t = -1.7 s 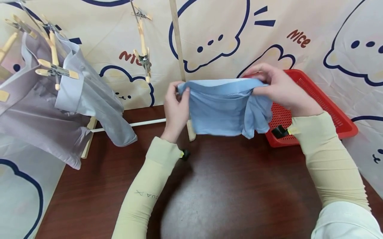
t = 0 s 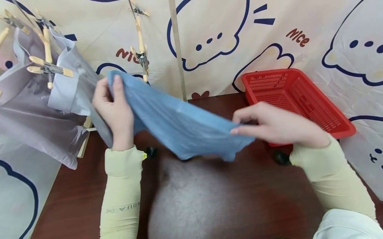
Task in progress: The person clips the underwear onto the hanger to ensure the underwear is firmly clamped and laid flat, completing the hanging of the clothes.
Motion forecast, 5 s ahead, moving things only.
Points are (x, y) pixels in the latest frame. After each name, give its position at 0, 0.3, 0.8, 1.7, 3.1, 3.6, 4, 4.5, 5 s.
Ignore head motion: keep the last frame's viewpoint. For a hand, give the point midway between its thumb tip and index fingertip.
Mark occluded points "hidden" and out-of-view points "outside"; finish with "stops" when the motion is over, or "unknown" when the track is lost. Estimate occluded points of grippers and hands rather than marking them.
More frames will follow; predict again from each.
blue underwear: (180, 126) (165, 170) (183, 175) (198, 175) (200, 181) (198, 176) stops
left hand: (114, 76) (96, 77) (178, 113) (201, 122) (168, 129) (165, 116) (156, 106) (128, 66) (124, 22)
right hand: (231, 136) (207, 183) (221, 183) (226, 174) (210, 125) (210, 115) (203, 101) (186, 68) (173, 61)

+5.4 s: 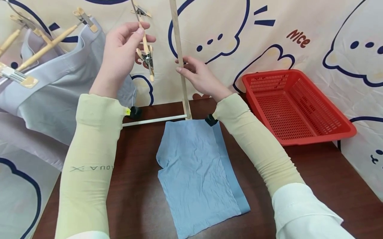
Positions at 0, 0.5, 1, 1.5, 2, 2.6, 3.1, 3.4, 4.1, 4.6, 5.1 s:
wooden clip hanger: (144, 40) (140, 32) (137, 41) (143, 65) (153, 86) (175, 112) (186, 124) (187, 125) (200, 131) (209, 140) (213, 148)
left hand: (142, 28) (137, 22) (134, 29) (141, 53) (152, 78) (172, 105) (183, 118) (184, 118) (173, 125) (176, 146) unknown
right hand: (172, 66) (172, 66) (172, 66) (173, 67) (183, 57) (178, 90) (183, 109) (189, 107) (206, 115) (215, 127) (221, 138)

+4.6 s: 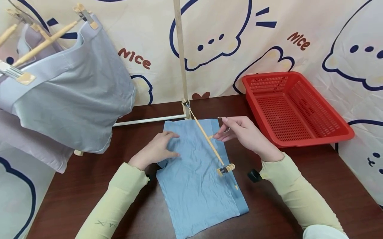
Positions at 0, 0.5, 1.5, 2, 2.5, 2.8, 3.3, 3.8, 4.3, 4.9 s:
wooden clip hanger: (209, 141) (213, 148) (226, 153) (228, 153) stops
right hand: (216, 127) (221, 139) (238, 145) (244, 150) (245, 153) (245, 152) (239, 140) (225, 126) (219, 122) (217, 123)

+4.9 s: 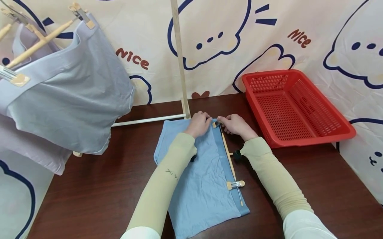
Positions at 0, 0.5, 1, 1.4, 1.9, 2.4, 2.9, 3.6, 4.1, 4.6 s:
blue underwear: (200, 177) (200, 177) (200, 176) (200, 176) (199, 174) (198, 174) (197, 168) (189, 150) (188, 155) (188, 155)
wooden clip hanger: (229, 155) (229, 154) (232, 152) (231, 151) (228, 153) (228, 153) (230, 149) (220, 138) (216, 140) (216, 140)
left hand: (207, 119) (206, 119) (206, 121) (205, 115) (205, 111) (204, 111) (177, 127) (153, 99) (157, 108) (160, 109)
right hand: (217, 123) (219, 119) (221, 116) (220, 114) (216, 117) (214, 116) (218, 112) (211, 105) (207, 111) (213, 109)

